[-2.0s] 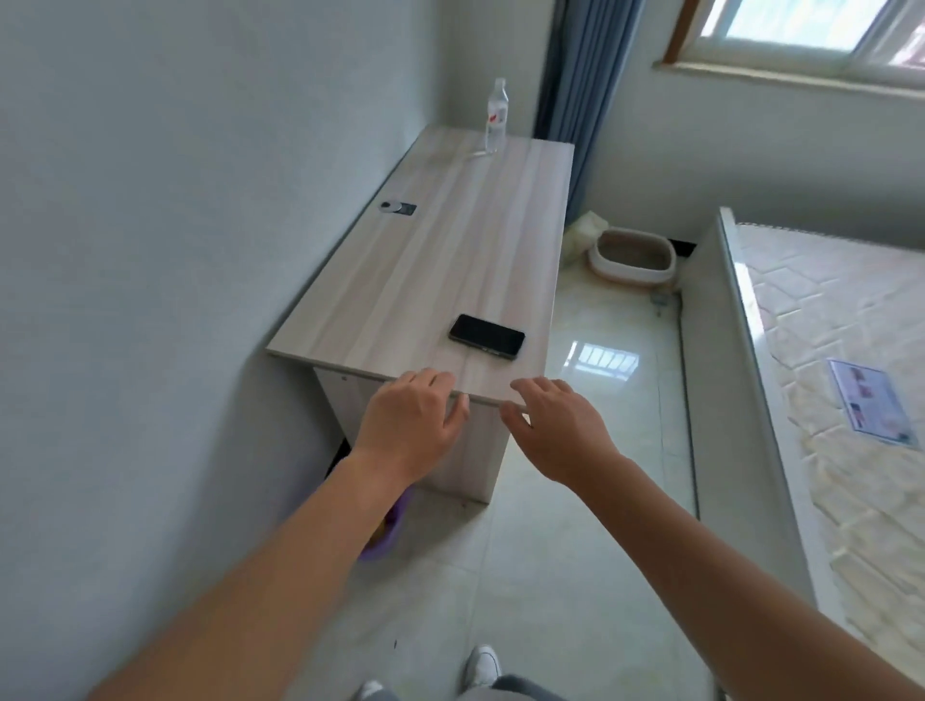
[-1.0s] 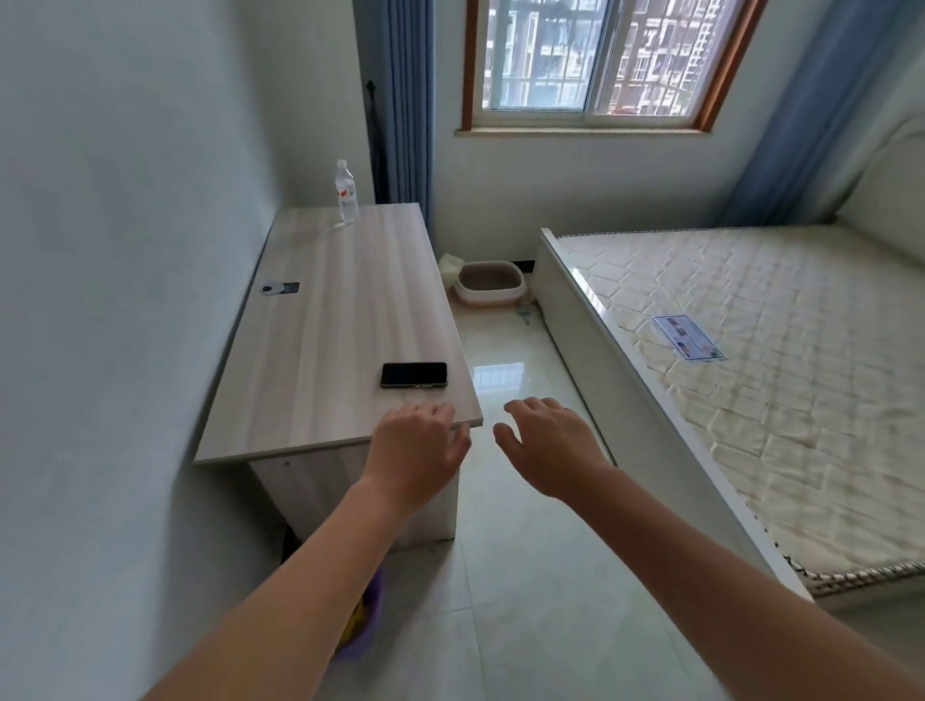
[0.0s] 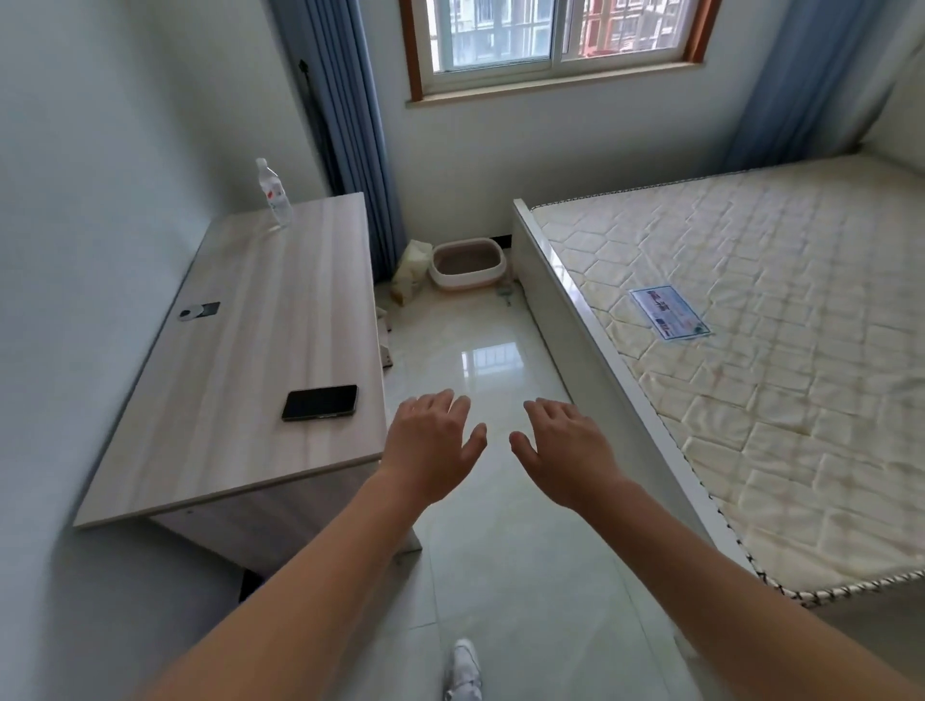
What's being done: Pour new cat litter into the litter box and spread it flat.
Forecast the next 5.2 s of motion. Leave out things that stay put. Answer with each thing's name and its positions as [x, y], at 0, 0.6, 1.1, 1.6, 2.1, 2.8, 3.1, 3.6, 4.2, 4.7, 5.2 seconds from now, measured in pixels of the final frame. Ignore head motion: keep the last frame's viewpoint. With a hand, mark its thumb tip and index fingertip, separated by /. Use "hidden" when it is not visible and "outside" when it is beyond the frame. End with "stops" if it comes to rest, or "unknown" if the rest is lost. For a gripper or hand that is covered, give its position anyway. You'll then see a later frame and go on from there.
left hand: [480, 424]/[461, 402] [486, 319]/[471, 321] [476, 250]/[458, 257] [443, 219]/[430, 236] [455, 173]/[444, 188] [436, 144]/[427, 159] [428, 144]/[421, 156] [421, 137]/[415, 150] [430, 194]/[425, 204] [446, 241]/[443, 246] [452, 236]/[448, 240]
right hand: [515, 431]/[529, 404] [517, 322]/[533, 310] [495, 254]/[502, 252] [460, 224]/[465, 224] [471, 178]/[478, 180] [449, 150]/[454, 155] [442, 142]/[448, 147] [441, 148]/[447, 154] [443, 195]/[449, 200] [459, 244]/[464, 247] [457, 237]/[461, 238]

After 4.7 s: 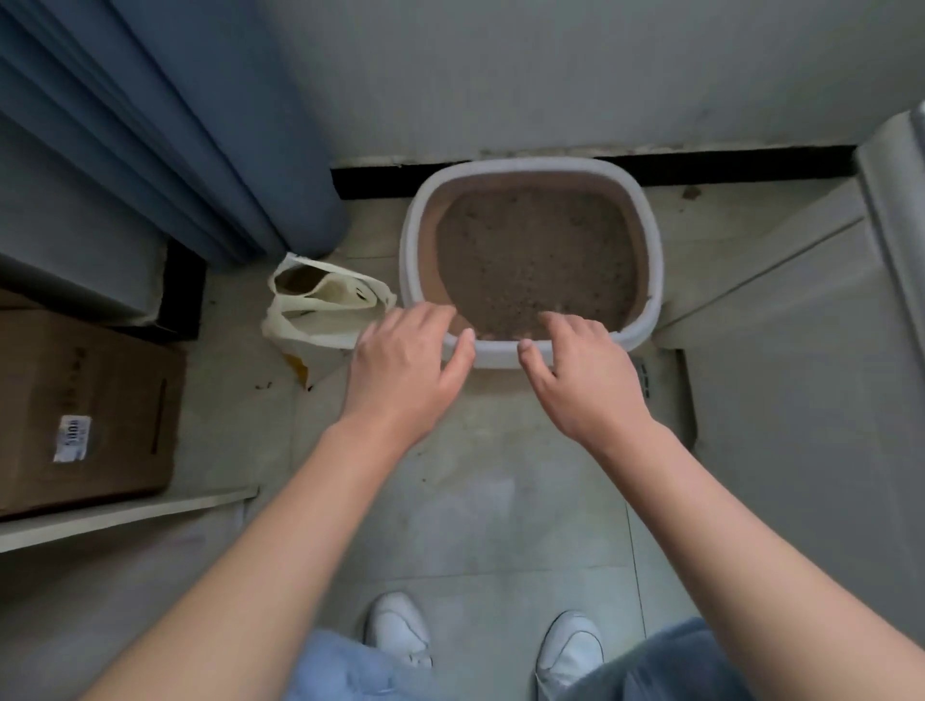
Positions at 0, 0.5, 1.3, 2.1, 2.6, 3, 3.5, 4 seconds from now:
white and yellow cat litter bag: [324, 318] [324, 318] [324, 318] [339, 301] [317, 254] [343, 295] [343, 272] [356, 268]
left hand: [465, 335]/[446, 327] [499, 271]/[480, 263] [417, 292]/[377, 241] [324, 324]/[283, 291] [305, 284]/[296, 316] [350, 262]/[339, 303] [382, 334]/[401, 320] [373, 354]/[390, 304]
right hand: [527, 342]/[546, 328] [526, 267]/[539, 254] [441, 289]/[453, 286] [395, 326]/[392, 288] [387, 329]/[396, 278] [376, 351]/[390, 300] [392, 357]/[409, 315] [426, 366]/[436, 333]

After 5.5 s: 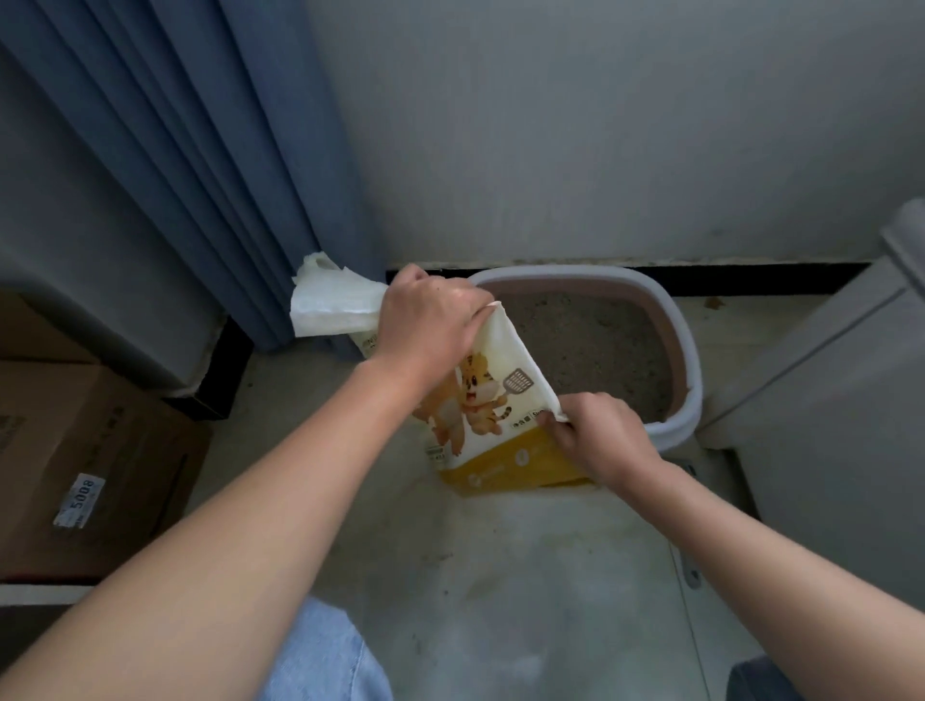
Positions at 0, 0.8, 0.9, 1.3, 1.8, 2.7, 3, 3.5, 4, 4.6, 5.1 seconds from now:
white and yellow cat litter bag: [462, 387] [678, 375] [680, 380] [665, 380] [661, 396] [643, 377] [632, 374] [633, 373] [639, 371] [618, 369] [639, 375]
left hand: [491, 298]/[486, 306] [662, 288]/[663, 288] [650, 299]/[655, 298] [639, 305]/[629, 309] [672, 343]/[662, 355] [609, 319]/[609, 329] [598, 312]/[596, 321] [601, 309]/[601, 314] [607, 286]/[609, 298] [583, 286]/[585, 296] [631, 296]/[615, 302]
right hand: [539, 408]/[543, 426] [766, 407]/[775, 431] [765, 405]/[774, 427] [725, 392]/[744, 403] [726, 396]/[743, 404] [743, 357]/[735, 358] [721, 342]/[719, 343] [726, 342]/[721, 343] [748, 328]/[739, 335] [722, 332]/[717, 341] [782, 363]/[777, 371]

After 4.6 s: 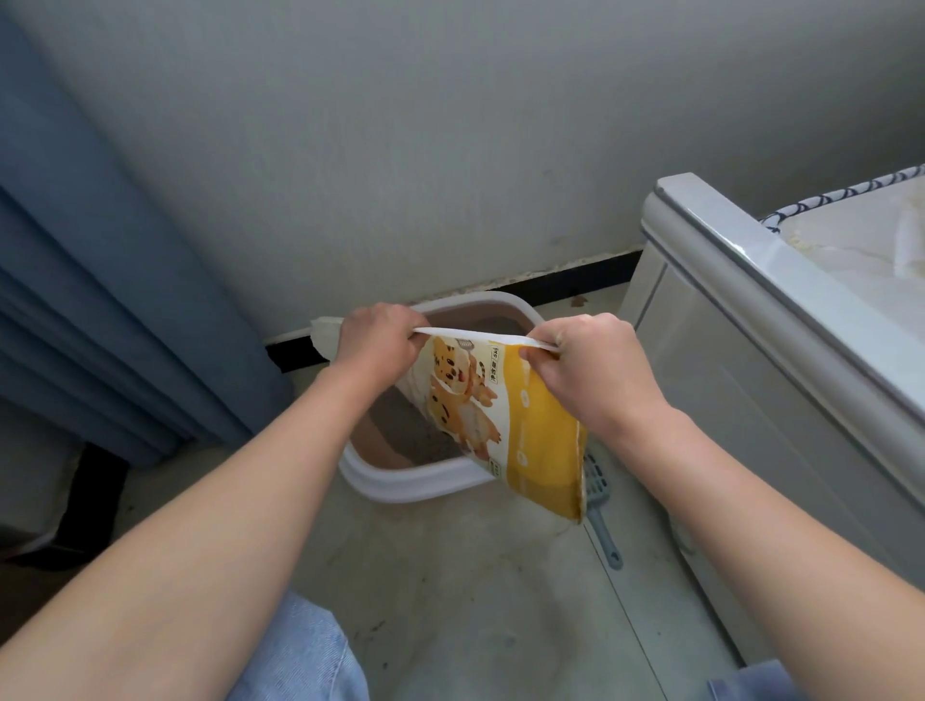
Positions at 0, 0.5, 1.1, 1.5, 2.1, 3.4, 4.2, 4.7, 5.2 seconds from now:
white and yellow cat litter bag: [462, 393] [486, 393] [492, 407] [494, 417] [489, 423] [549, 423] [551, 388] [499, 402] [508, 421]
left hand: [420, 324]/[427, 332] [465, 322]/[456, 330] [485, 342]/[480, 351] [496, 357]/[496, 366] [380, 351]/[385, 353] [460, 335]/[472, 319] [486, 278]/[498, 285] [473, 299]/[463, 309] [485, 371]/[456, 362]
right hand: [521, 340]/[525, 348] [585, 352]/[587, 359] [569, 377]/[574, 390] [551, 387]/[559, 406] [559, 392]/[560, 417] [566, 343]/[584, 380] [607, 305]/[640, 349] [574, 330]/[591, 366] [595, 353]/[611, 379]

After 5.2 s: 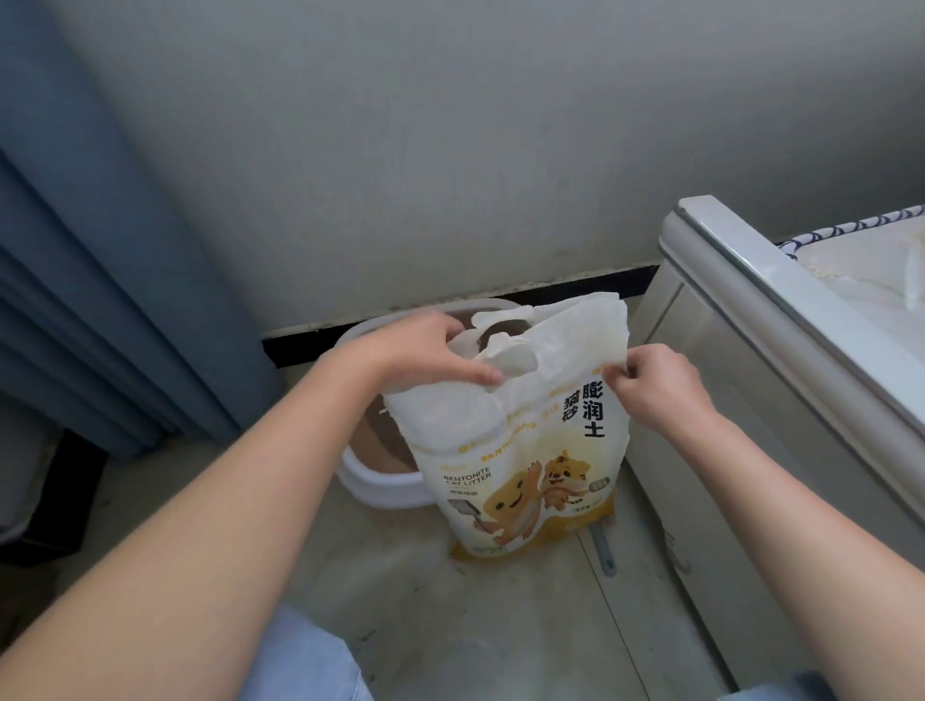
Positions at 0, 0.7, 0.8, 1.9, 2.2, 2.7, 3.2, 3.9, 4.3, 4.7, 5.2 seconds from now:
white and yellow cat litter bag: [520, 431] [498, 430] [501, 436] [450, 429] [362, 428] [209, 406] [188, 372] [234, 367] [200, 367] [208, 392] [191, 378]
left hand: [504, 379]/[472, 368] [404, 355]/[383, 357] [410, 356]/[393, 364] [349, 411]/[341, 413] [227, 411]/[221, 415] [34, 409]/[27, 417] [113, 424]/[98, 430] [161, 403]/[149, 409] [86, 401]/[87, 404] [120, 409]/[122, 417] [254, 421]/[256, 447]
right hand: [609, 367]/[623, 394] [575, 365]/[577, 387] [577, 373]/[585, 396] [489, 348]/[486, 369] [410, 349]/[405, 369] [216, 326]/[226, 355] [160, 313]/[177, 336] [250, 327]/[258, 344] [206, 297]/[206, 306] [209, 342]/[212, 353] [282, 400]/[293, 354]

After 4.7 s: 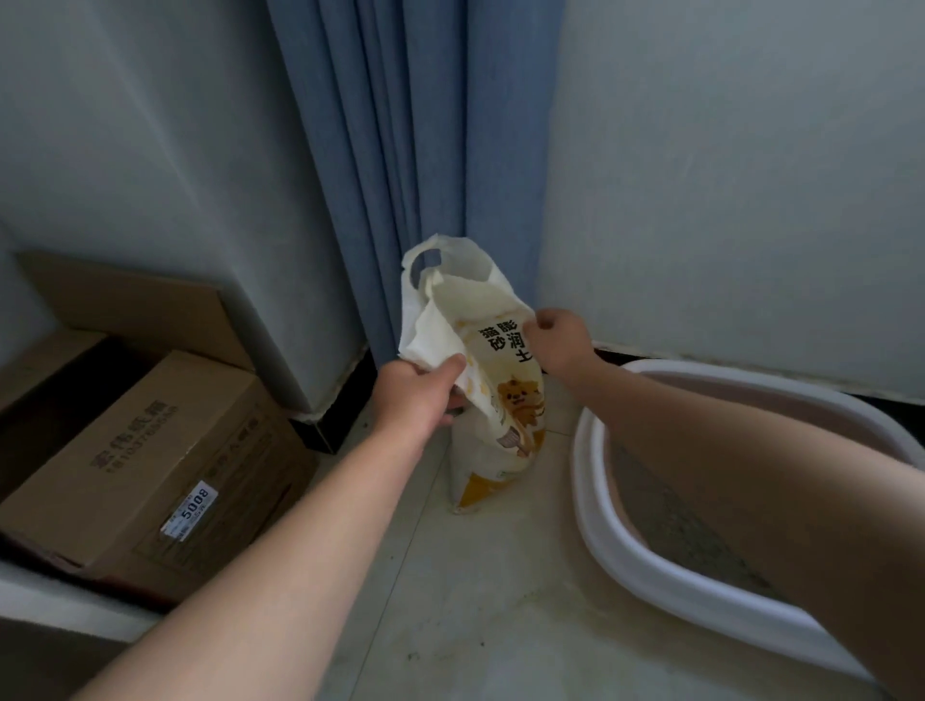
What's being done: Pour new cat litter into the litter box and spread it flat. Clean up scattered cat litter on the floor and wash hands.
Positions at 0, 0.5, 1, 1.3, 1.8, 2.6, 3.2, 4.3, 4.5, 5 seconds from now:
white and yellow cat litter bag: [484, 369] [483, 350] [481, 367] stops
left hand: [458, 356]/[456, 365] [564, 422]/[540, 448] [707, 464]/[661, 411] [742, 501]/[694, 438] [849, 568]/[788, 513] outside/[591, 671] outside outside outside [580, 673]/outside
right hand: [530, 323]/[523, 334] [592, 412]/[613, 367] [742, 492]/[742, 424] [810, 541]/[834, 467] outside outside outside outside outside outside

